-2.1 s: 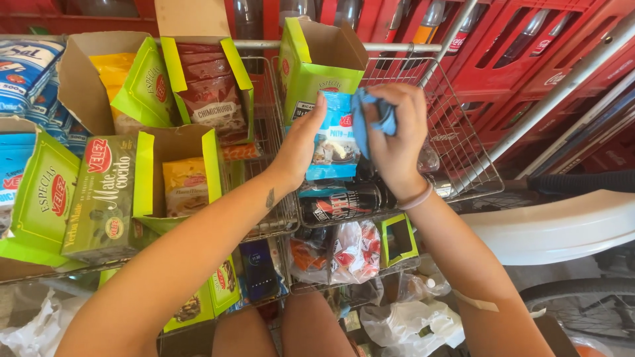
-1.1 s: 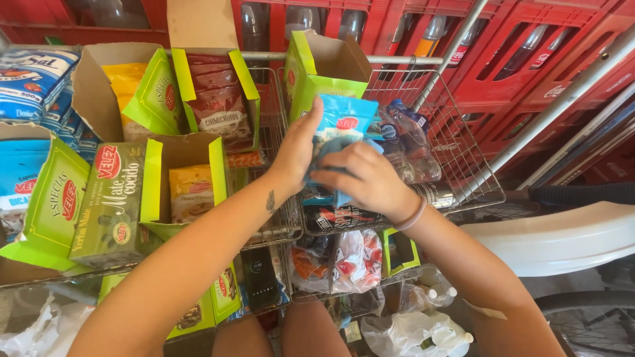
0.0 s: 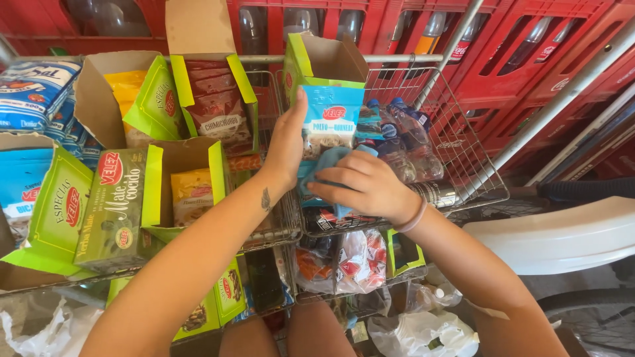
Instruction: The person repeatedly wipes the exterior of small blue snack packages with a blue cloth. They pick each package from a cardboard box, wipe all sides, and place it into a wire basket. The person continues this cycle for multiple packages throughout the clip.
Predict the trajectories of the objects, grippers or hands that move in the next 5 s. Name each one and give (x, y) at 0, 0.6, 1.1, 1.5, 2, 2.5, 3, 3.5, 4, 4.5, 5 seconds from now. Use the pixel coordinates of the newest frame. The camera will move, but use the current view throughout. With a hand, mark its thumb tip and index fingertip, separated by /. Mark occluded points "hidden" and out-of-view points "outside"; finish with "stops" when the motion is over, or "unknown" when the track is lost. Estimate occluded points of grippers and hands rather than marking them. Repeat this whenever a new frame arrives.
blue cleaning cloth: (334, 171) (335, 156) (370, 134) (372, 165) (356, 168) (348, 178) (361, 152) (341, 142) (386, 122) (337, 151) (382, 126)
small blue Velez packet: (330, 129) (346, 141) (332, 145) (323, 115) (329, 116) (331, 143) (338, 141) (335, 137) (333, 133) (333, 139) (331, 139)
left hand: (297, 88)/(328, 106) (320, 105)/(347, 129) (320, 105)/(348, 121) (292, 85)/(304, 73) (323, 101)/(294, 84) (353, 105)/(359, 106) (322, 117)/(332, 123) (313, 104)/(343, 130) (307, 106)/(320, 108) (315, 111)/(346, 129) (313, 106)/(319, 114)
right hand: (318, 189)/(312, 185) (323, 180)/(314, 177) (368, 119)/(367, 112) (355, 121)/(350, 120) (341, 149)/(358, 149) (320, 195)/(337, 182) (368, 156)/(377, 145) (324, 165)/(326, 155) (393, 104)/(400, 97) (326, 160)/(325, 152) (384, 104)/(391, 101)

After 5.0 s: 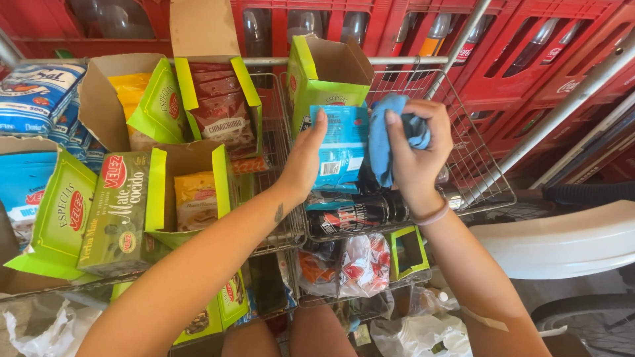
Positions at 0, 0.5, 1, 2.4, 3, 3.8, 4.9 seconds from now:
blue cleaning cloth: (391, 134) (337, 171) (371, 137) (345, 158) (390, 140) (375, 167) (401, 157)
small blue Velez packet: (338, 146) (324, 140) (340, 157) (346, 148) (332, 135) (335, 105) (329, 158)
left hand: (321, 113)/(326, 120) (313, 116)/(331, 119) (330, 124)/(336, 125) (326, 114)/(351, 147) (308, 98)/(312, 99) (287, 95)/(316, 96) (283, 97)/(295, 98)
right hand: (393, 112)/(400, 108) (324, 180)/(323, 173) (368, 125)/(372, 120) (333, 175)/(331, 164) (379, 121)/(396, 114) (368, 134)/(366, 137) (348, 166)/(347, 177)

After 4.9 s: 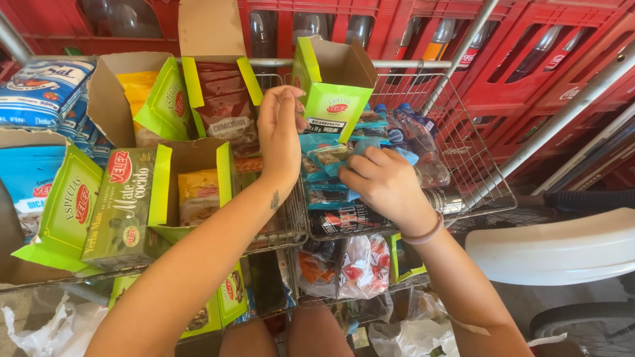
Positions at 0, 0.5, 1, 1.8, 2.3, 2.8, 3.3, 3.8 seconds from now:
blue cleaning cloth: (402, 157) (365, 176) (380, 190) (404, 133) (399, 147) (415, 103) (397, 150) (415, 111)
small blue Velez packet: (372, 118) (372, 118) (372, 118) (372, 118) (379, 117) (435, 55) (358, 105) (339, 113)
left hand: (287, 96)/(299, 97) (295, 97)/(309, 99) (299, 100)/(311, 100) (308, 104)/(321, 106) (317, 110)/(331, 113) (323, 115)/(332, 116) (333, 102)/(342, 111) (319, 100)/(309, 86)
right hand: (350, 165)/(348, 176) (349, 153)/(356, 158) (352, 154)/(352, 155) (380, 100)/(393, 101) (370, 123)/(383, 132) (422, 64)/(430, 73) (380, 121)/(389, 124) (438, 82)/(427, 87)

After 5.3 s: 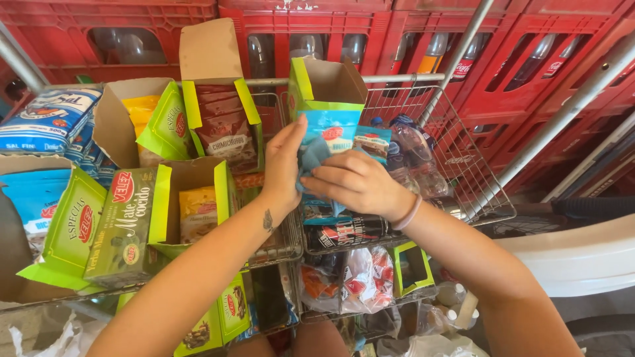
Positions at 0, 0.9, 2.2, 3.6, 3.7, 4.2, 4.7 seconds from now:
blue cleaning cloth: (316, 161) (374, 130) (351, 142) (334, 162) (342, 162) (362, 141) (371, 167)
small blue Velez packet: (329, 144) (326, 151) (326, 157) (328, 163) (328, 165) (324, 151) (323, 147)
left hand: (304, 123)/(317, 128) (299, 116)/(312, 118) (312, 117)/(329, 114) (320, 128)/(336, 126) (320, 128)/(337, 125) (301, 110)/(328, 107) (291, 110)/(305, 104)
right hand: (311, 179)/(306, 179) (370, 116)/(377, 105) (333, 146)/(336, 138) (319, 168)/(318, 167) (330, 153)/(330, 150) (354, 121)/(357, 115) (350, 134)/(347, 142)

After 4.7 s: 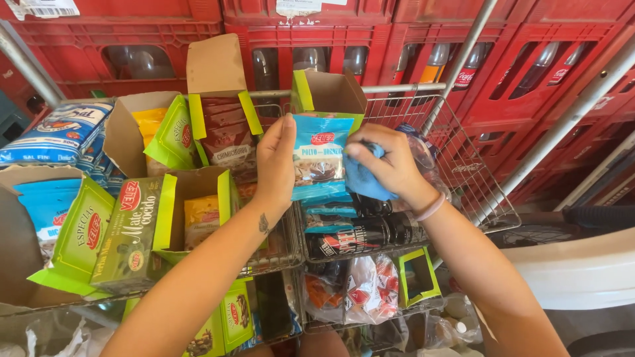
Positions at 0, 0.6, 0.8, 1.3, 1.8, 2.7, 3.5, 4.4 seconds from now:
blue cleaning cloth: (367, 177) (366, 191) (348, 204) (345, 209) (359, 187) (315, 173) (356, 145) (355, 148)
small blue Velez packet: (319, 157) (325, 145) (317, 157) (298, 160) (309, 136) (308, 150) (319, 155) (319, 159)
left hand: (289, 121)/(304, 115) (344, 145)/(296, 102) (349, 151)/(296, 103) (286, 136)/(283, 100) (288, 118)/(307, 119) (278, 130)/(309, 136) (294, 129)/(297, 130) (298, 133)/(303, 135)
right hand: (346, 144)/(344, 151) (339, 170)/(350, 174) (326, 195)/(328, 183) (319, 182)/(314, 183) (332, 161)/(343, 168) (300, 201)/(305, 171) (346, 136)/(351, 125) (344, 131)/(349, 121)

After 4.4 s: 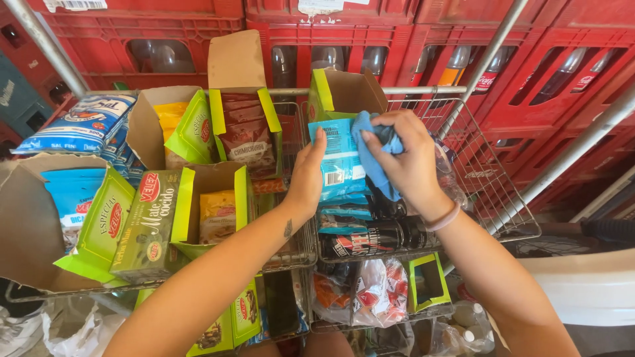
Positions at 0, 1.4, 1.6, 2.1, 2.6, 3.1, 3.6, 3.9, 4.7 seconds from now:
blue cleaning cloth: (377, 151) (370, 157) (372, 155) (349, 188) (343, 186) (369, 157) (398, 144) (391, 169) (367, 214)
small blue Velez packet: (338, 160) (336, 157) (339, 160) (326, 141) (339, 151) (344, 165) (344, 152) (339, 152) (308, 185)
left hand: (320, 133)/(323, 135) (324, 120)/(332, 112) (326, 133)/(336, 124) (300, 117)/(325, 121) (312, 124)/(341, 129) (332, 134)/(360, 135) (320, 118)/(352, 115) (308, 119)/(330, 114) (316, 122)/(333, 150)
right hand: (367, 132)/(372, 123) (356, 166)/(361, 155) (358, 156)/(366, 145) (336, 199)/(342, 195) (330, 195)/(334, 191) (356, 152)/(363, 145) (389, 119)/(400, 115) (371, 132)/(382, 124) (332, 202)/(329, 197)

